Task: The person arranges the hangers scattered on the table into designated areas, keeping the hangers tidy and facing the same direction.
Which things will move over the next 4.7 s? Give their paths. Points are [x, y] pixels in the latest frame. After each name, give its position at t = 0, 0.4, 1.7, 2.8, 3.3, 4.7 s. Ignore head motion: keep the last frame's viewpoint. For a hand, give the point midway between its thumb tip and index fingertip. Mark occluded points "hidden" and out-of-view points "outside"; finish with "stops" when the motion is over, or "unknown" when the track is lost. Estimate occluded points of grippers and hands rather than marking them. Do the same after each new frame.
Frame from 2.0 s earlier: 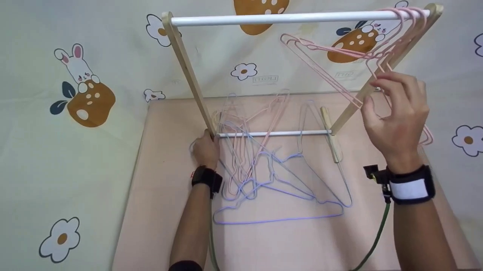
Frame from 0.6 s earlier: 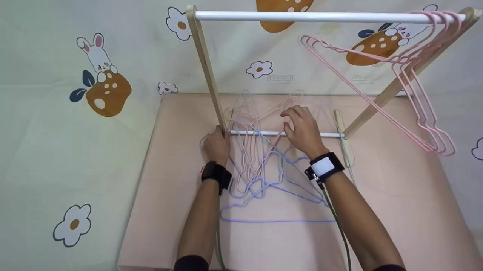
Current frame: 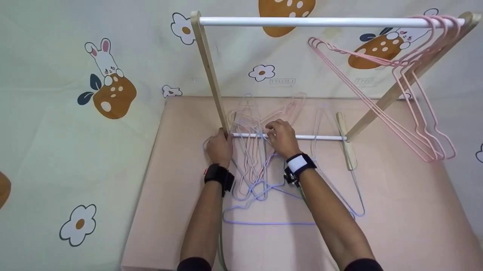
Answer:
pink wire hanger: [270, 142] [271, 135] [272, 138] [300, 134] [305, 134] [326, 131]
right hand: [265, 132] [259, 132] [258, 134] [279, 132] [289, 129] [329, 123]

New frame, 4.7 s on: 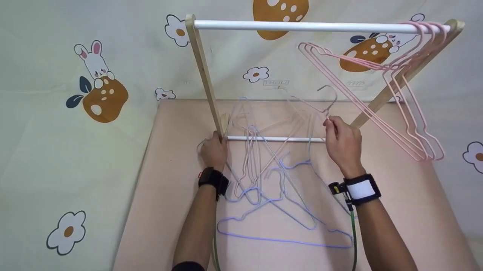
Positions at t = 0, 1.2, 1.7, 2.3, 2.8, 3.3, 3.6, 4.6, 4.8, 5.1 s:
pink wire hanger: [321, 132] [367, 93] [372, 85] [366, 89] stops
right hand: [324, 123] [383, 85] [387, 71] [383, 78] [384, 76] [386, 77] [383, 80] [302, 116] [288, 119] [271, 125]

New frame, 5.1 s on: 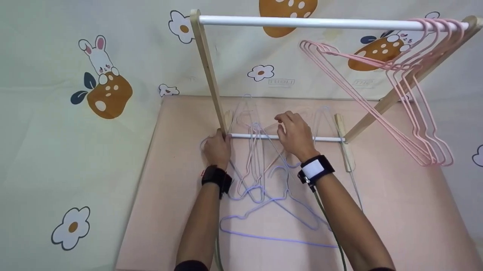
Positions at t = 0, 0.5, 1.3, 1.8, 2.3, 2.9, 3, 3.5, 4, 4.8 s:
pink wire hanger: [268, 148] [268, 146] [273, 148] [275, 148] [282, 150] [292, 148] [294, 148] [301, 147] [305, 140] [306, 138]
right hand: [275, 124] [262, 132] [266, 135] [266, 133] [273, 133] [279, 132] [282, 131] [289, 126] [295, 121] [306, 118]

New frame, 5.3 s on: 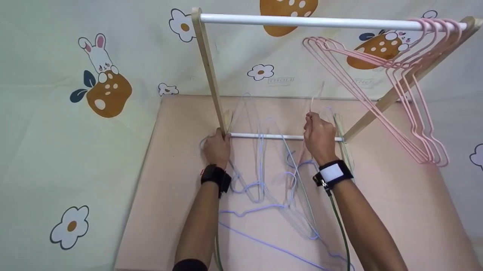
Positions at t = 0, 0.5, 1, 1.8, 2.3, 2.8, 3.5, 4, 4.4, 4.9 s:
pink wire hanger: [308, 138] [327, 125] [313, 134] [315, 131] [313, 129] [320, 125] [369, 85] stops
right hand: [305, 118] [301, 112] [304, 111] [306, 110] [309, 115] [324, 106] [382, 69] [397, 58] [391, 69] [387, 71]

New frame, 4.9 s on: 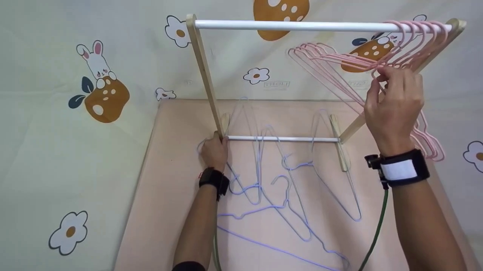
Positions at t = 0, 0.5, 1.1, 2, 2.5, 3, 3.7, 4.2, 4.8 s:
right hand: [377, 73] [382, 74] [382, 82] [361, 98] [326, 122] [328, 137] [348, 139] [341, 138] [340, 140]

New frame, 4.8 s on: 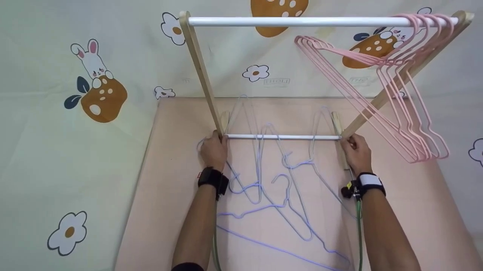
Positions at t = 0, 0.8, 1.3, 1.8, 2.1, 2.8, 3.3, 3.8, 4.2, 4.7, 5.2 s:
blue wire hanger: [244, 149] [244, 149] [244, 149] [244, 149] [243, 151] [239, 153] [234, 155] [220, 162] [224, 160] [236, 144] [231, 117]
left hand: [221, 138] [216, 140] [221, 154] [225, 168] [225, 168] [223, 165] [219, 168] [212, 171] [218, 173] [225, 163] [216, 138]

